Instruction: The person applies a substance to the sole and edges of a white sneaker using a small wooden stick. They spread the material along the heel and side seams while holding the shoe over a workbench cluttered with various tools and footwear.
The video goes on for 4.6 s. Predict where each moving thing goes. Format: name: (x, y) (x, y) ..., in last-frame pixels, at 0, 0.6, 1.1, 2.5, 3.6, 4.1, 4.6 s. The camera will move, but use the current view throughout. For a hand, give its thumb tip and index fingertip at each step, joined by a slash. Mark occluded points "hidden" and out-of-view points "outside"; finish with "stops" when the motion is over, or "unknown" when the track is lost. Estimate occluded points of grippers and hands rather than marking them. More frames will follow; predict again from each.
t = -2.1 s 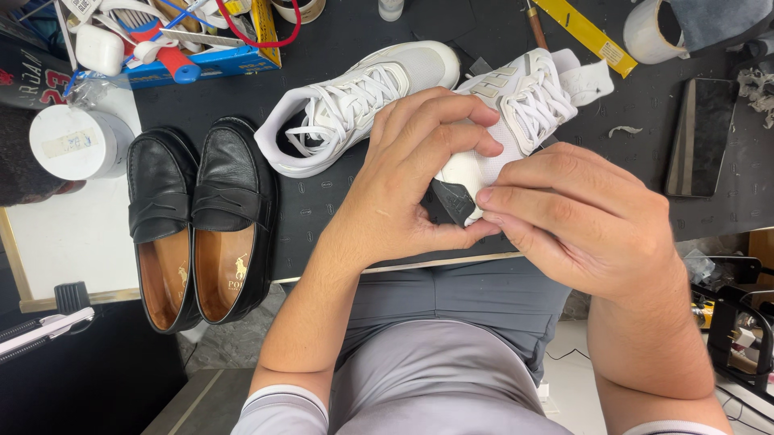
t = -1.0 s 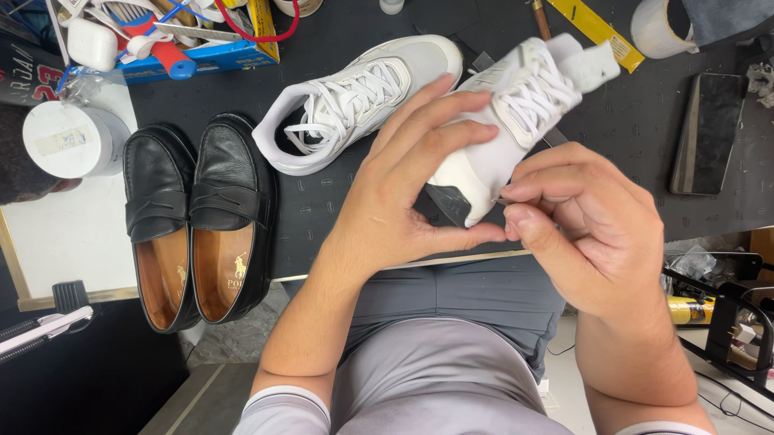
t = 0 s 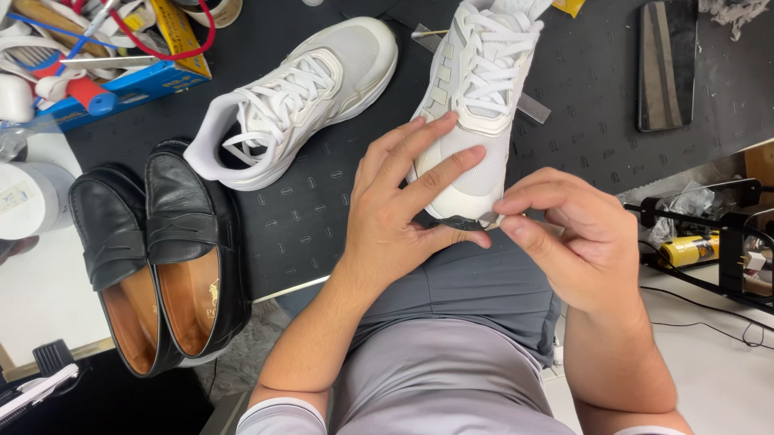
white sneaker: (478, 97) (483, 90) (490, 90) (492, 95) (459, 89) (465, 100) (479, 107)
small metal blade: (508, 220) (520, 213) (523, 215) (519, 195) hidden hidden (528, 213)
left hand: (493, 248)/(481, 154) (501, 242)/(489, 142) (502, 242)/(491, 143) (505, 238)/(479, 133) (462, 228)/(421, 151) (469, 243)/(426, 166) (487, 247)/(455, 174)
right hand: (510, 222)/(507, 207) (508, 212)/(513, 194) (513, 215)/(515, 201) (532, 197)/(521, 187) (539, 182)/(536, 178) (538, 200)/(541, 192) (523, 214)/(533, 190)

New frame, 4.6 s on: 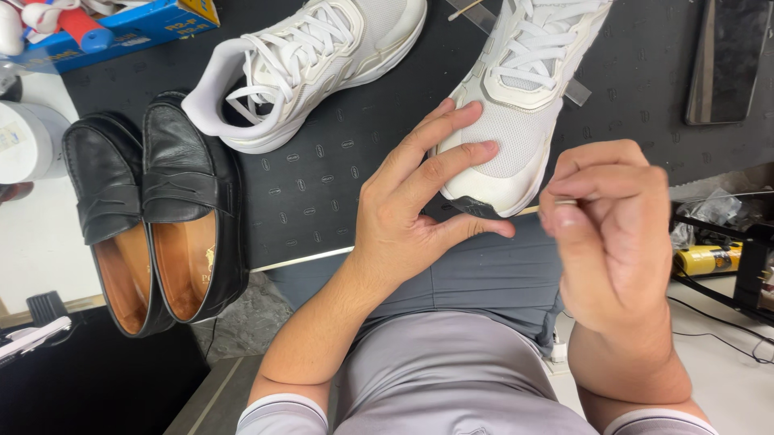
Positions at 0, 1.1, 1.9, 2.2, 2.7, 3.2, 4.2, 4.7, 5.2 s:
white sneaker: (522, 79) (529, 80) (531, 83) (533, 84) (532, 84) (538, 89) stops
small metal blade: (565, 202) (515, 207) (513, 210) (514, 211) (508, 211) (510, 215) (536, 228) (516, 218) (515, 218)
left hand: (511, 237)/(486, 153) (512, 234)/(495, 152) (514, 235)/(501, 150) (513, 237)/(505, 147) (511, 241)/(509, 151) (508, 245)/(517, 159) stops
right hand: (559, 203)/(574, 177) (524, 228)/(532, 199) (524, 229)/(530, 202) (527, 229)/(526, 201) (525, 222)/(522, 199) (533, 228)/(521, 205) (517, 227)/(533, 213) (524, 223)/(535, 211) (525, 224)/(535, 211)

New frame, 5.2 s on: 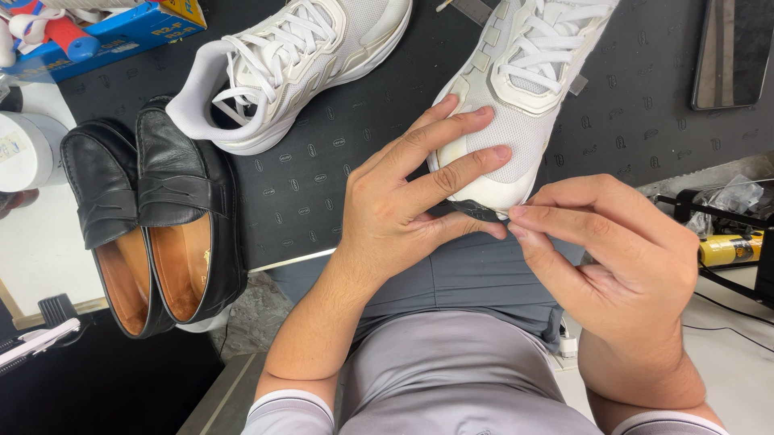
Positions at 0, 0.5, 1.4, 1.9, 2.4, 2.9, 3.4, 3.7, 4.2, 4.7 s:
white sneaker: (526, 79) (524, 82) (523, 79) (522, 81) (530, 78) (527, 78) (526, 79) (524, 84) (496, 70) (460, 51)
small metal blade: (505, 215) (493, 215) (490, 209) (500, 216) (502, 211) (529, 211) (538, 226) (527, 236) (555, 169) (573, 128)
left hand: (502, 238)/(509, 150) (499, 237)/(504, 156) (502, 235)/(505, 152) (505, 235)/(507, 152) (510, 228)/(516, 154) (512, 234)/(512, 150) (509, 236)/(514, 156) (505, 237)/(514, 158) (486, 224)/(469, 132) (406, 178)/(376, 123)
right hand: (516, 221)/(525, 207) (510, 225)/(516, 213) (512, 221)/(514, 206) (522, 228)/(526, 215) (509, 225)/(515, 216) (534, 211)/(553, 208) (514, 209)/(521, 190) (494, 218)/(519, 202) (570, 165)/(576, 167) (555, 128)/(568, 120)

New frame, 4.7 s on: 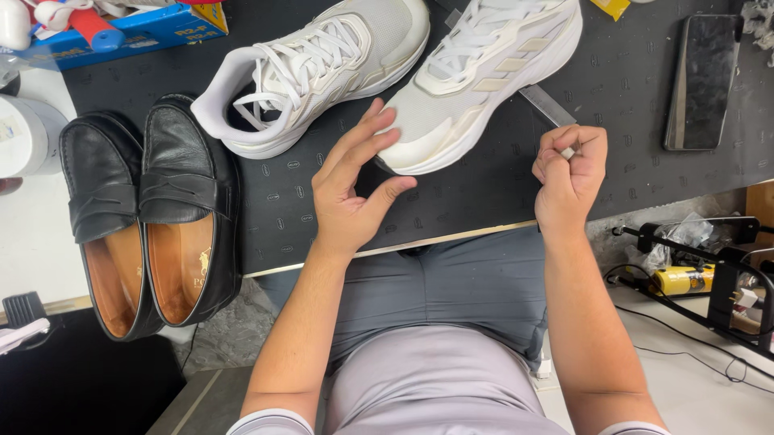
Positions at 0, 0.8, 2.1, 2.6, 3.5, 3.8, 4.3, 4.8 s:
white sneaker: (484, 75) (483, 76) (551, 85) (625, 57) (624, 72) stops
white sneaker: (312, 75) (312, 75) (312, 75) (312, 75) (336, 85) (381, 120) (377, 128) (364, 136)
small metal blade: (567, 153) (560, 149) hidden hidden hidden (530, 101) (535, 110) (525, 114)
left hand: (420, 187)/(398, 133) (399, 172)/(387, 144) (305, 394)/(274, 364) (351, 314)/(303, 293) (335, 141)/(316, 70) (368, 178)/(340, 125) (471, 169)/(489, 40) (450, 140)/(425, 44)
right hand: (550, 153)/(563, 146) (541, 141)/(542, 144) (562, 116)/(614, 112) (617, 128)/(654, 120) (442, 53)/(449, 17) (487, 105)/(495, 41) (550, 77)/(529, 50) (529, 127)/(543, 119)

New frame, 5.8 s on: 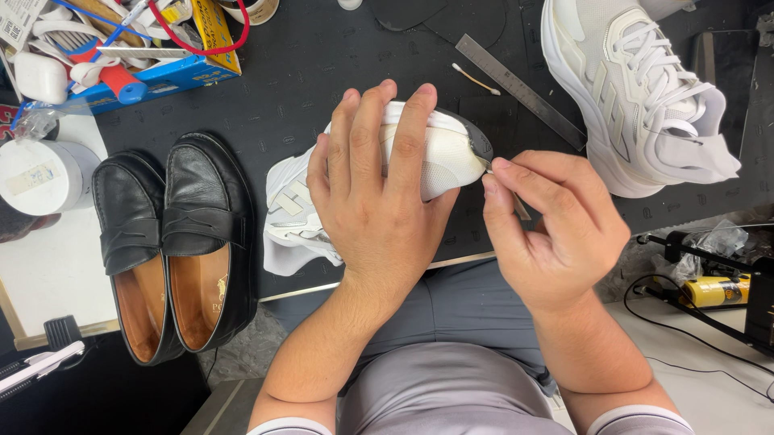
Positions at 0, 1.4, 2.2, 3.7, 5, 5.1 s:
small metal blade: (505, 190) (491, 167) (486, 169) (485, 175) stops

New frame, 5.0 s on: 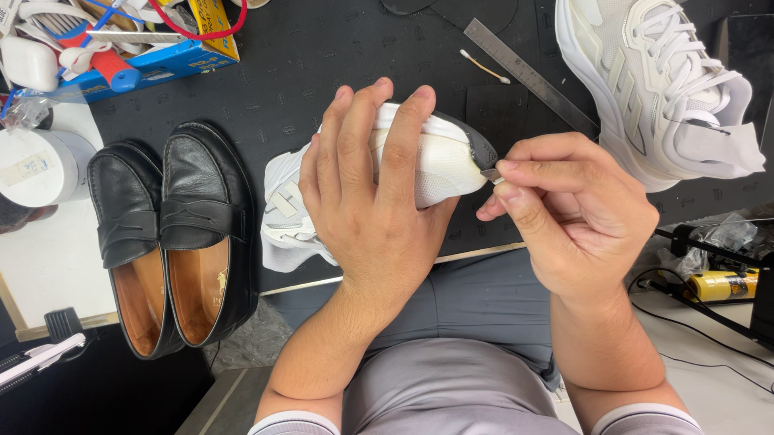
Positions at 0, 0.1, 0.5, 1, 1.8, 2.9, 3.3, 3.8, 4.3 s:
small metal blade: (493, 175) (494, 177) (494, 177) (494, 175) (482, 186) (487, 175) (488, 172) (492, 168) (500, 153)
left hand: (466, 163)/(422, 96) (468, 162)/(424, 97) (469, 161)/(425, 93) (463, 167)/(425, 97) (465, 167)/(421, 102) (471, 166)/(427, 94) (471, 164)/(432, 92) (467, 166)/(433, 90) (467, 158)/(440, 85)
right hand: (504, 177)/(508, 165) (505, 180)/(511, 165) (504, 178)/(516, 172) (505, 176)/(509, 166) (486, 185)/(499, 179) (481, 186)/(499, 176) (485, 182)/(500, 178) (483, 173)/(505, 153) (500, 158)/(517, 141)

